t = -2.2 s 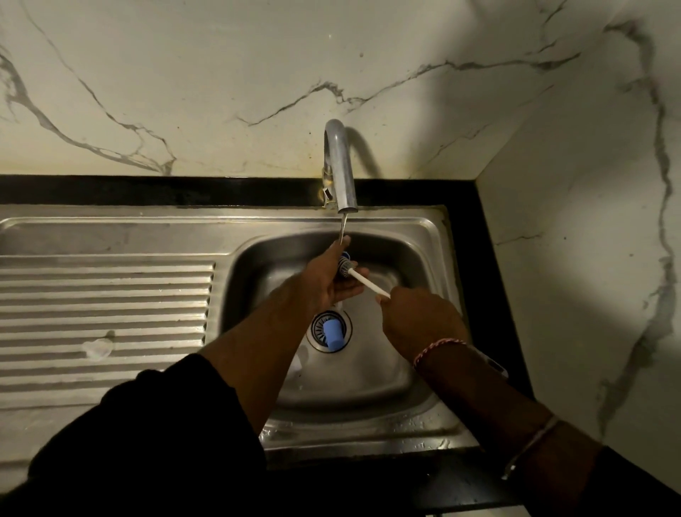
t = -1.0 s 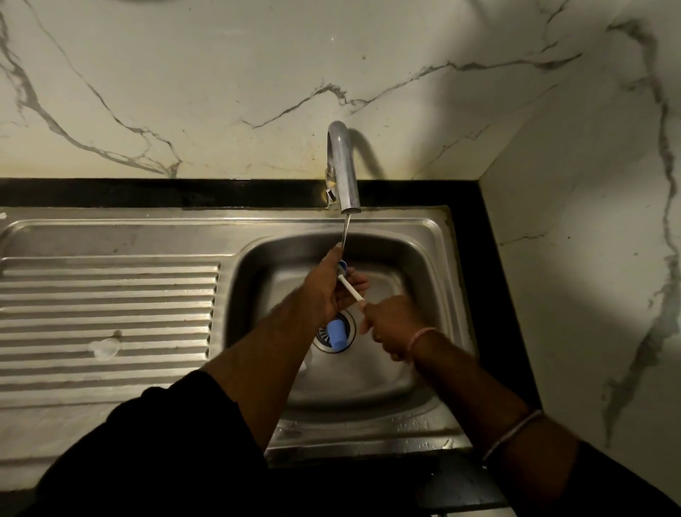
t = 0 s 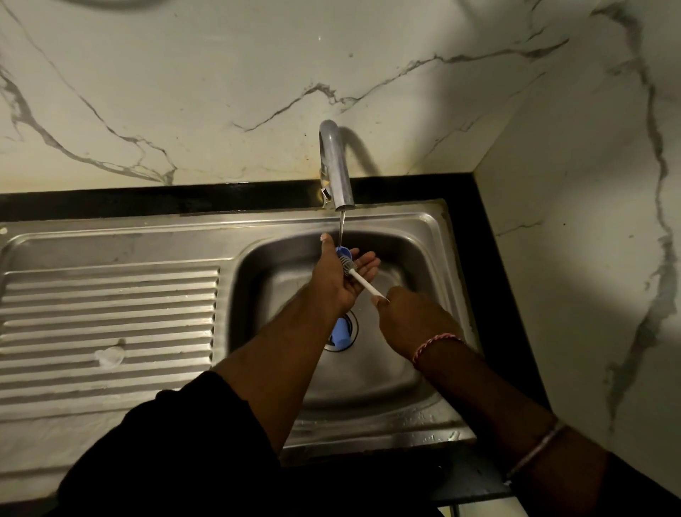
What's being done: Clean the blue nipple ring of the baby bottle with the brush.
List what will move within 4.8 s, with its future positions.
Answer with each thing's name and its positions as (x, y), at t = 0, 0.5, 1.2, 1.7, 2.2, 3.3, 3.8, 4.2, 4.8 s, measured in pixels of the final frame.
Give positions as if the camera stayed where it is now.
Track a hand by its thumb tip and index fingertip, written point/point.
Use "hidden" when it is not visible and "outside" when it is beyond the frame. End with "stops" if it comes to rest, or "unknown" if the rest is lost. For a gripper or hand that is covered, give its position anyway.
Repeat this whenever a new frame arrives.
white and grey bottle brush: (373, 291) (374, 284) (376, 278) (361, 282) (361, 278) (375, 271) (379, 273) (382, 291) (384, 271)
blue nipple ring: (343, 255) (333, 249) (336, 255) (332, 256) (334, 253) (337, 255) (347, 245) (329, 263) (345, 251)
left hand: (332, 234)/(363, 252) (325, 226)/(354, 246) (337, 237)/(350, 256) (335, 238)/(347, 259) (335, 237)/(348, 256) (337, 239)/(352, 257) (362, 241)/(357, 246) (334, 245)/(347, 264) (346, 232)/(358, 243)
right hand: (376, 293)/(384, 309) (379, 289)/(385, 302) (384, 279)/(383, 285) (373, 282)/(367, 280) (374, 281)/(368, 280) (388, 270)/(383, 277) (387, 279)/(385, 289) (391, 296)/(387, 299) (390, 273)/(388, 280)

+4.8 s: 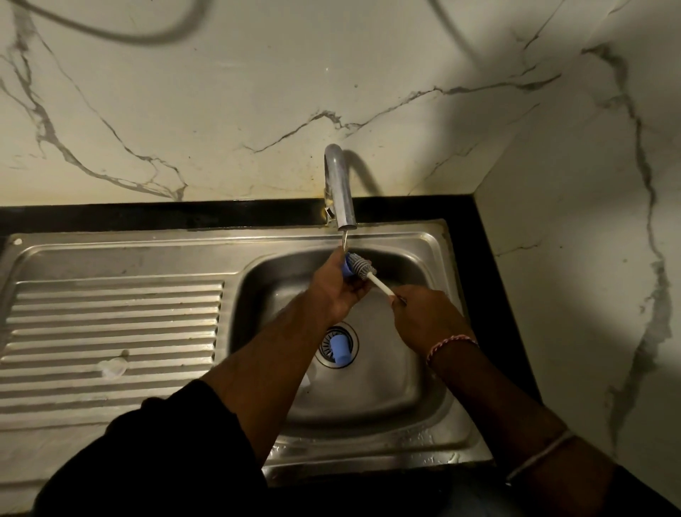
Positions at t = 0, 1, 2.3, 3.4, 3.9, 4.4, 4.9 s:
white and grey bottle brush: (385, 289) (364, 316) (371, 300) (371, 302) (373, 291) (373, 291) (367, 297)
blue nipple ring: (347, 268) (329, 292) (333, 284) (348, 274) (352, 259) (339, 266) (340, 275)
left hand: (348, 250)/(360, 261) (329, 286)/(338, 306) (334, 271)/(342, 294) (340, 254)/(361, 284) (349, 244)/(368, 264) (335, 252)/(363, 269) (338, 261)/(357, 279)
right hand: (391, 291)/(389, 298) (377, 313)/(381, 323) (378, 299)/(379, 307) (378, 307)/(379, 314) (380, 293)/(377, 307) (380, 293)/(378, 301) (377, 297)/(374, 300)

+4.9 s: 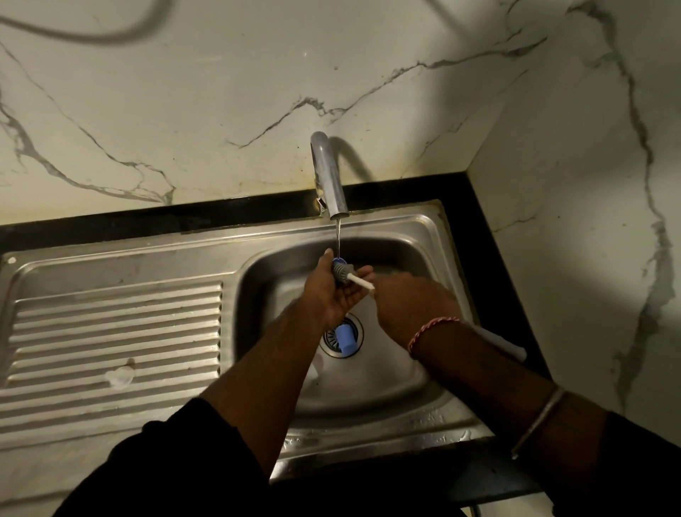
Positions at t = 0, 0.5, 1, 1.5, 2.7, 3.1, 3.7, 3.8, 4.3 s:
white and grey bottle brush: (366, 285) (375, 301) (370, 303) (363, 311) (359, 294) (368, 287) (371, 280) (379, 276) (368, 300)
blue nipple ring: (338, 265) (336, 287) (337, 281) (340, 286) (338, 262) (335, 255) (339, 253) (341, 261) (343, 270)
left hand: (335, 251)/(356, 268) (335, 269)/(355, 290) (338, 264)/(354, 286) (338, 267)/(358, 292) (331, 244)/(354, 261) (336, 239)/(355, 257) (335, 239)/(357, 255) (338, 242)/(360, 259) (342, 252)/(364, 269)
right hand: (376, 283)/(373, 287) (384, 299)/(386, 305) (380, 305)/(382, 309) (371, 318)/(375, 326) (368, 301)/(371, 319) (382, 282)/(383, 291) (383, 278)/(385, 285) (388, 275)/(392, 282) (369, 292)/(361, 306)

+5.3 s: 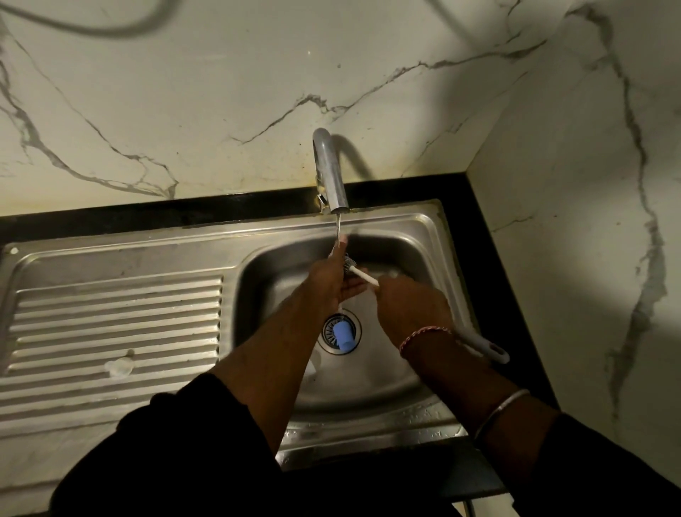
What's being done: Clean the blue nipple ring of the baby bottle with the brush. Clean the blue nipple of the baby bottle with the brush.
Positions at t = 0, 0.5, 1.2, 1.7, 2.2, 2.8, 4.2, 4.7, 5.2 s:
white and grey bottle brush: (370, 279) (374, 311) (365, 314) (363, 327) (366, 334) (357, 336) (192, 312) (232, 325) (333, 352)
blue nipple ring: (348, 264) (331, 262) (304, 259) (311, 285) (302, 315) (302, 337) (152, 308) (146, 312) (146, 312)
left hand: (345, 240)/(356, 261) (332, 282)/(335, 293) (314, 275)/(308, 251) (318, 299)/(315, 280) (309, 324)/(305, 309) (305, 349)/(298, 327) (153, 315)/(143, 295) (193, 334)/(189, 320) (297, 357)/(293, 347)
right hand: (379, 281)/(381, 289) (381, 316)/(381, 333) (371, 321)/(386, 338) (369, 334)/(387, 350) (372, 339)/(390, 357) (361, 343)/(379, 361) (198, 317)/(208, 330) (238, 330)/(255, 346) (343, 355)/(353, 371)

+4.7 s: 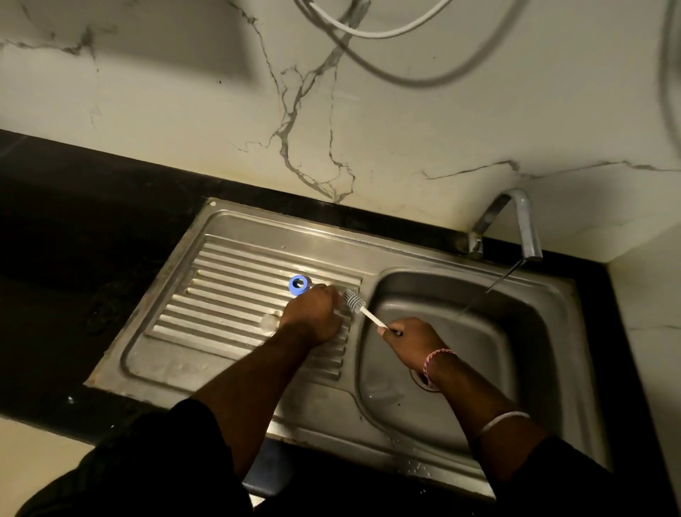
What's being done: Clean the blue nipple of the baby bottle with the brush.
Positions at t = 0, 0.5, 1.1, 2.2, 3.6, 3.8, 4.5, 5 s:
white and grey bottle brush: (378, 322) (450, 382) (480, 390) (491, 357) (501, 325) (496, 317) (497, 319) (493, 323)
blue cup-shaped nipple cap: (443, 375) (443, 375) (453, 370) (449, 337) (461, 297) (462, 300) (477, 310) (464, 306)
left hand: (340, 316)/(337, 304) (416, 373)/(412, 363) (460, 379)/(453, 377) (457, 346)/(439, 338) (463, 308)/(463, 294) (458, 301)/(464, 294) (476, 292)/(478, 301) (467, 289)/(467, 297)
right hand: (380, 328)/(394, 347) (461, 388)/(464, 408) (484, 396)/(489, 406) (492, 364)/(496, 375) (507, 327)/(509, 337) (505, 319)/(506, 323) (502, 323)/(500, 325) (506, 325)/(499, 328)

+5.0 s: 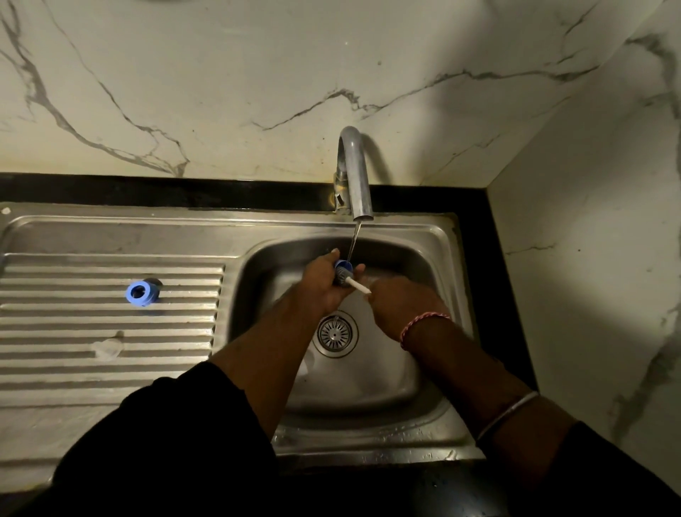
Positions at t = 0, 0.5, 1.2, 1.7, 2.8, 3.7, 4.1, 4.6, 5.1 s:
white and grey bottle brush: (362, 288) (364, 274) (360, 276) (360, 280) (373, 286) (367, 285) (362, 275) (365, 276) (370, 278)
right hand: (372, 288)/(370, 291) (372, 279)/(370, 276) (368, 274)/(368, 276) (373, 278)/(375, 281) (379, 288)/(379, 294) (377, 283)/(378, 290) (375, 277)/(377, 284) stops

